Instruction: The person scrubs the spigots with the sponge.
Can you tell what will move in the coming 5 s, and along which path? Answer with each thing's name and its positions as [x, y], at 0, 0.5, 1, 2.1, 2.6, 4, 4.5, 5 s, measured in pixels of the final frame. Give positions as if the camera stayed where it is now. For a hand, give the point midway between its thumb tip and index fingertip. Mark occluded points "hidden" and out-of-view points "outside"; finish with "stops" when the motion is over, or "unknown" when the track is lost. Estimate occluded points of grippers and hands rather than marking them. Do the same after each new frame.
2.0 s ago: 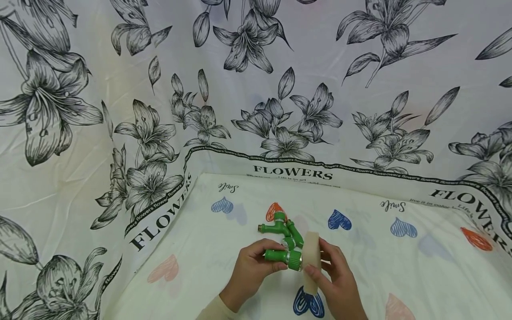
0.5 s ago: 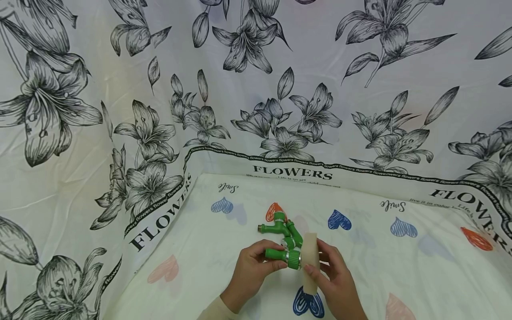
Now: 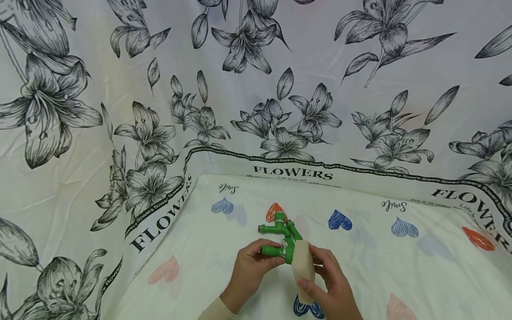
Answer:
beige sponge: [303, 268] [310, 263] [303, 270] [312, 269] [311, 270] [326, 272] stops
green spigot: [279, 252] [282, 257] [278, 254] [197, 220] [205, 228] [194, 235] stops
left hand: [278, 254] [280, 259] [277, 257] [194, 223] [198, 230] [283, 226] [287, 248] [279, 233]
right hand: [297, 260] [303, 253] [296, 259] [305, 262] [304, 264] [319, 269] [320, 270] [323, 268]

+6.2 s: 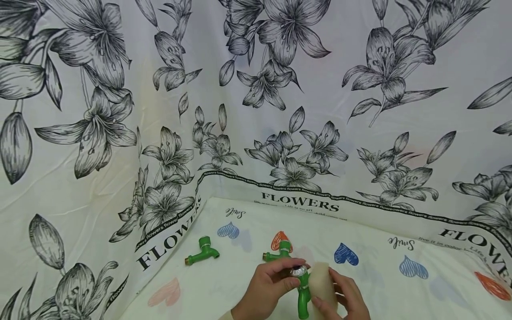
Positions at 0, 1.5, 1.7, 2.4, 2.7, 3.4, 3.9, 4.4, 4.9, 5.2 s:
beige sponge: [322, 288] [323, 292] [322, 293] [308, 299] [309, 299] [322, 292] [308, 300] [314, 298] [326, 294] [318, 297]
green spigot: [303, 290] [302, 295] [301, 295] [299, 279] [299, 279] [304, 296] [300, 281] [301, 287] [306, 294] [303, 291]
right hand: [314, 281] [317, 286] [316, 287] [300, 297] [302, 297] [316, 287] [302, 300] [307, 295] [319, 288] [310, 293]

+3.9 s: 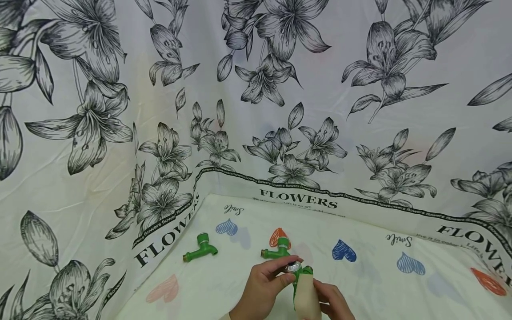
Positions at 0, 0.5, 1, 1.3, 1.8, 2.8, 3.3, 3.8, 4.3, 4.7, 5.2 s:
beige sponge: [306, 297] [312, 295] [324, 291] [316, 294] [309, 295] [308, 298] [334, 289] [323, 291] [333, 286] [324, 290] [322, 294]
green spigot: [298, 278] [300, 285] [305, 292] [301, 289] [298, 278] [296, 281] [303, 284] [302, 286] [307, 289] [303, 285] [303, 282]
left hand: [293, 268] [295, 272] [298, 275] [296, 273] [294, 269] [291, 268] [289, 277] [288, 282] [289, 285] [289, 283] [289, 280]
right hand: [300, 297] [305, 292] [317, 285] [308, 290] [302, 296] [301, 298] [327, 285] [315, 289] [328, 281] [318, 287] [314, 292]

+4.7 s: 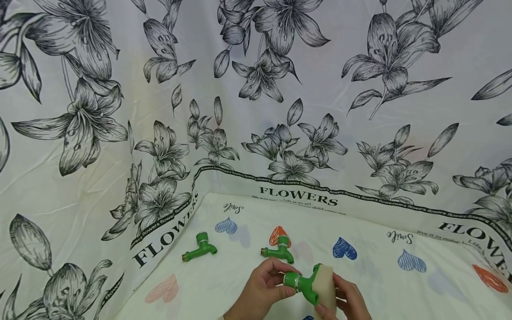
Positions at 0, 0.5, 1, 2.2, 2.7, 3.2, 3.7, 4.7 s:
green spigot: [303, 285] [303, 282] [304, 287] [304, 285] [306, 290] [307, 290] [303, 286] [303, 302]
left hand: [289, 283] [289, 280] [289, 283] [289, 282] [291, 287] [291, 287] [289, 286] [301, 311]

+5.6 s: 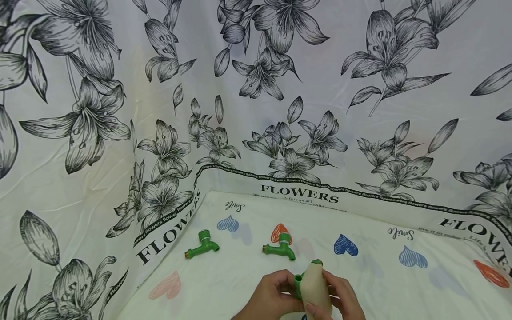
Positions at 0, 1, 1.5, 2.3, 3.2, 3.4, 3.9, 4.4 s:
beige sponge: [315, 290] [322, 286] [331, 284] [315, 290] [320, 288] [321, 287] [326, 285] [315, 292]
right hand: [308, 284] [314, 282] [323, 277] [307, 287] [313, 282] [314, 281] [322, 277] [308, 288]

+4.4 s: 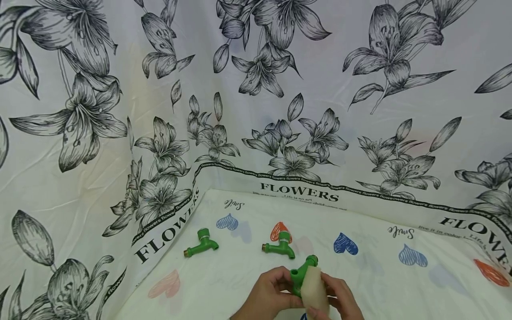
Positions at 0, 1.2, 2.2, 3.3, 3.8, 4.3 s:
left hand: [296, 295] [300, 289] [297, 283] stops

